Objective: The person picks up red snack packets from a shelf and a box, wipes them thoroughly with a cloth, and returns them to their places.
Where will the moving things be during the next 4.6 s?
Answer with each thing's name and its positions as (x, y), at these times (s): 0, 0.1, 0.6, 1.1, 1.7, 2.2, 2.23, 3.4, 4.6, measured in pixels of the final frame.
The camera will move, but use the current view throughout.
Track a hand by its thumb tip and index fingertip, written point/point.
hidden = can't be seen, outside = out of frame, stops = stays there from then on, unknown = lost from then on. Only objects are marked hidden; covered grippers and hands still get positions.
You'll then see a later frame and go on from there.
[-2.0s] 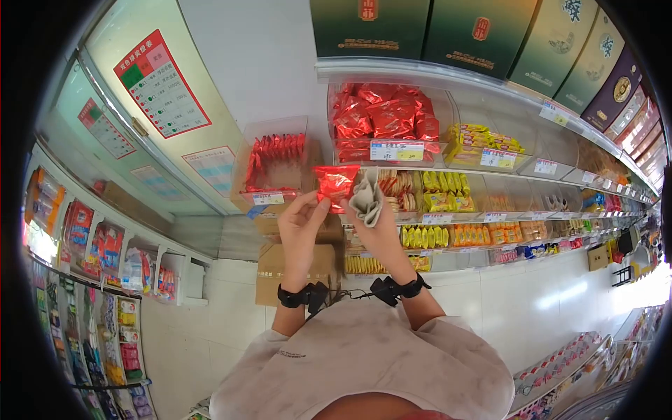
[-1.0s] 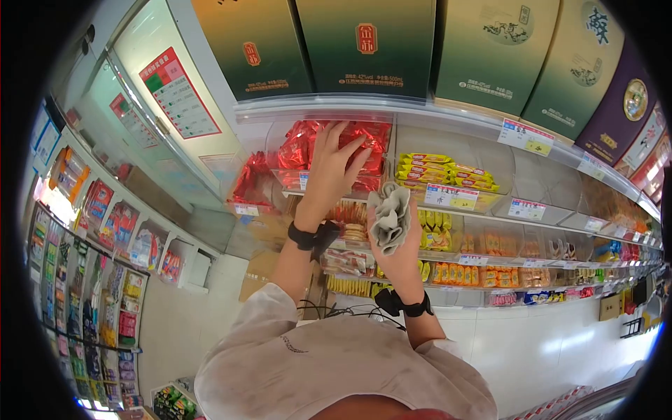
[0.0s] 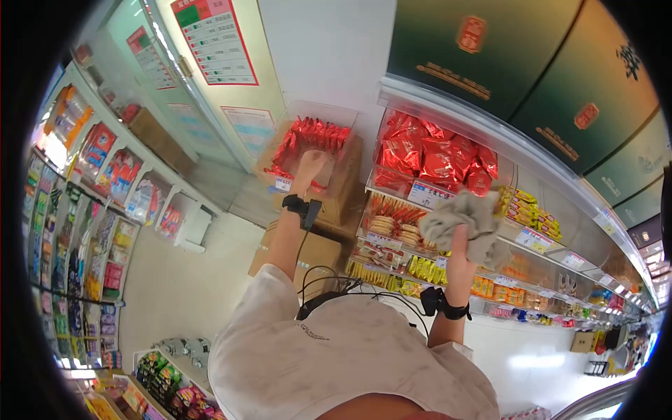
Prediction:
grey cleaning cloth: (464, 223) (438, 226) (372, 218) (330, 179) (355, 175) (337, 182) (337, 180) (348, 197) (421, 336)
red foil snack packet: hidden hidden (315, 147) (310, 159) (321, 180) (325, 165) (322, 170) (319, 198) (422, 302)
left hand: (325, 155)/(325, 157) (336, 152)/(334, 155) (316, 153)/(313, 140) (293, 171)/(299, 153) (317, 180)/(320, 168) (332, 176)/(332, 158) (328, 178)/(330, 161) (315, 193)/(327, 191) (415, 308)/(420, 299)
right hand: (448, 229)/(465, 211) (424, 232)/(445, 205) (373, 215)/(375, 202) (315, 177)/(318, 173) (341, 177)/(346, 164) (323, 183)/(337, 152) (325, 180)/(338, 150) (334, 199)/(336, 168) (409, 336)/(433, 309)

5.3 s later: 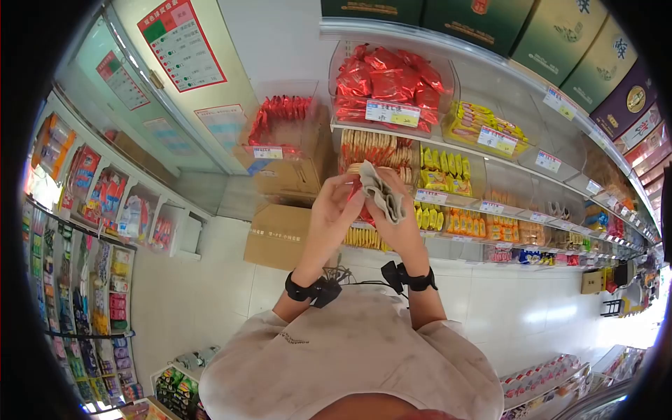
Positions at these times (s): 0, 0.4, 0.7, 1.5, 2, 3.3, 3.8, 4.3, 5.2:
grey cleaning cloth: (382, 192) (359, 191) (371, 165) (417, 152) (432, 159) (450, 171) (401, 167) (388, 148) (375, 62)
red foil snack packet: (359, 199) (326, 178) (323, 154) (384, 156) (393, 157) (419, 158) (377, 169) (345, 134) (351, 61)
left hand: (355, 192)/(357, 173) (304, 165)/(323, 164) (312, 151)/(323, 145) (385, 156)/(385, 141) (384, 150)/(387, 140) (403, 151)/(402, 141) (364, 164)/(365, 156) (334, 146)/(318, 116) (379, 81)/(367, 56)
right hand: (366, 198)/(371, 173) (335, 198)/(340, 190) (349, 167)/(354, 162) (394, 157)/(402, 146) (402, 160)/(415, 152) (426, 165)/(430, 164) (380, 185)/(382, 159) (356, 149)/(370, 133) (376, 72)/(375, 50)

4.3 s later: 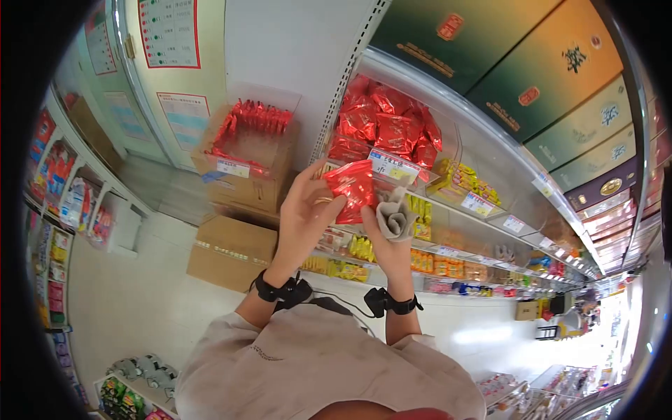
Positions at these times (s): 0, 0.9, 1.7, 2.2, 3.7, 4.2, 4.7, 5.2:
grey cleaning cloth: (395, 215) (397, 111) (403, 157) (394, 234) (328, 202) (320, 208) (296, 244) (336, 208)
red foil snack packet: (352, 190) (364, 97) hidden hidden hidden hidden hidden hidden
red foil snack packet: hidden hidden hidden (260, 170) (293, 197) (291, 215) (297, 231) (310, 192)
left hand: (339, 202)/(324, 161) (386, 127)/(383, 97) (248, 150)/(247, 143) (267, 167)/(264, 169) (289, 215)/(278, 192) (289, 214)/(285, 204) (276, 207)/(304, 212) (307, 211)/(315, 188)
right hand: (361, 210)/(377, 193) (395, 123)/(400, 98) (397, 161)/(406, 127) (390, 237)/(391, 230) (304, 202)/(308, 187) (340, 196)/(313, 185) (295, 243)/(306, 203) (322, 205)/(315, 192)

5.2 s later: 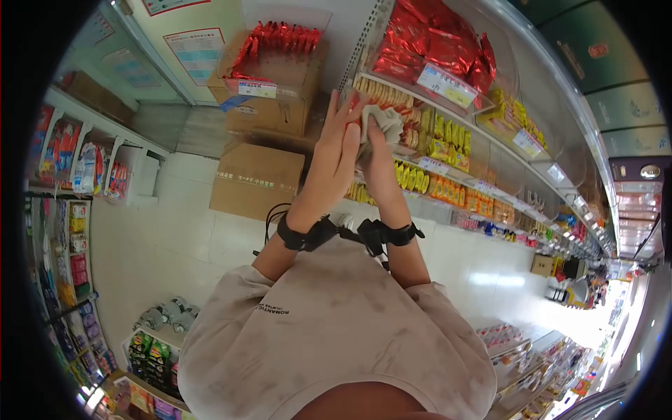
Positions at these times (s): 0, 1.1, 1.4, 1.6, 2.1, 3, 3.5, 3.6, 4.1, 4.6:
grey cleaning cloth: (382, 126) (406, 154) (440, 146) (419, 151) (428, 151) (438, 155) (421, 165) (404, 155) (414, 146) (435, 137)
red foil snack packet: (355, 106) (377, 137) (389, 139) (399, 132) (405, 119) (399, 149) (405, 128) (403, 128) (394, 130) (398, 135)
left hand: (356, 126)/(363, 100) (382, 135)/(378, 120) (381, 132)/(379, 114) (405, 131)/(399, 105) (395, 131)/(399, 124) (389, 130)/(390, 126) (399, 144)/(393, 117) (396, 139)/(391, 116) (393, 142)/(394, 116) (384, 127)/(388, 112)
right hand: (367, 122)/(358, 108) (390, 161)/(393, 147) (426, 147)/(431, 128) (402, 160)/(409, 131) (411, 151)/(421, 112) (429, 149)/(427, 137) (411, 146)/(421, 122) (390, 151)/(402, 115) (401, 135)/(392, 119) (421, 131)/(414, 123)

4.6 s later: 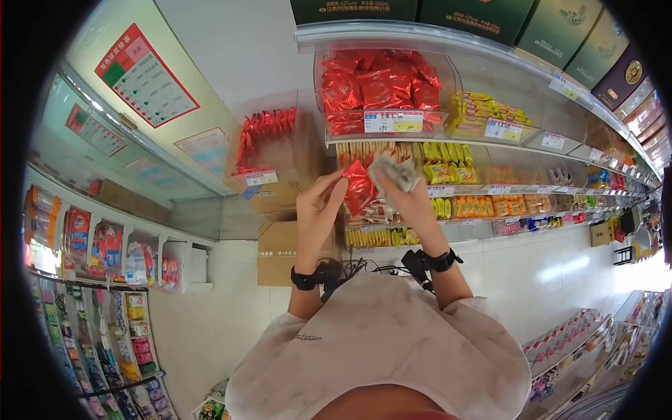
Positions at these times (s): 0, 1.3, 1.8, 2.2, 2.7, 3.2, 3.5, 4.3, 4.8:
grey cleaning cloth: (394, 173) (443, 122) (408, 116) (393, 99) (430, 130) (352, 187) (296, 162) (261, 181) (297, 167)
red foil snack packet: (357, 187) (409, 104) (396, 80) hidden hidden hidden hidden hidden hidden
red foil snack packet: hidden hidden hidden hidden hidden hidden (269, 159) (244, 198) (275, 181)
left hand: (344, 185)/(346, 170) (386, 111)/(379, 104) (389, 105)/(391, 90) (308, 155)/(307, 151) (258, 164)/(259, 162) (266, 168)/(264, 165) (264, 152)/(261, 153) (244, 193)/(241, 191) (276, 186)/(270, 180)
right hand: (377, 175)/(373, 169) (436, 132)/(460, 99) (416, 124)/(422, 93) (402, 108)/(407, 94) (428, 124)/(418, 103) (356, 169)/(352, 173) (293, 153)/(294, 151) (253, 188)/(248, 175) (282, 168)/(287, 166)

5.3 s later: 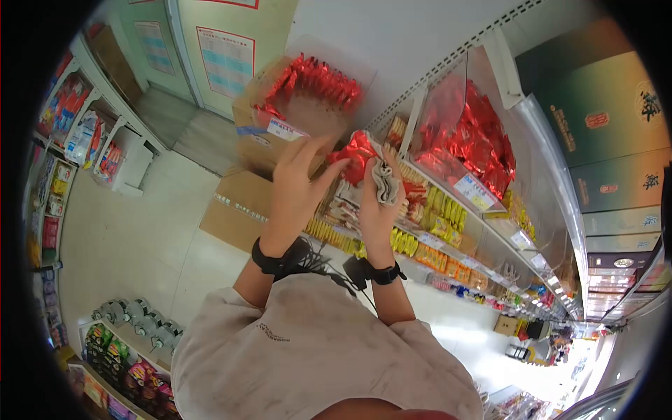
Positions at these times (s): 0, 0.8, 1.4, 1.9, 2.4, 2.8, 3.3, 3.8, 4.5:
grey cleaning cloth: (384, 182) (372, 185) (386, 184) (396, 204) (409, 197) (405, 197) (387, 195) (387, 214) (467, 254)
red foil snack packet: (355, 156) (364, 172) (352, 173) (374, 172) (385, 185) (372, 191) (363, 184) (378, 198) (442, 224)
left hand: (339, 164)/(328, 144) (361, 181)/(365, 159) (341, 168)/(347, 159) (362, 181)/(361, 162) (367, 196)/(367, 161) (365, 198)/(367, 182) (363, 184)/(360, 167) (367, 192)/(372, 187) (427, 228)/(439, 194)
right hand: (365, 166)/(367, 150) (381, 167)/(367, 158) (376, 174)/(375, 173) (398, 182)/(397, 172) (395, 187)/(390, 188) (390, 185)/(385, 189) (368, 192)/(370, 186) (381, 211)/(396, 173) (438, 240)/(489, 219)

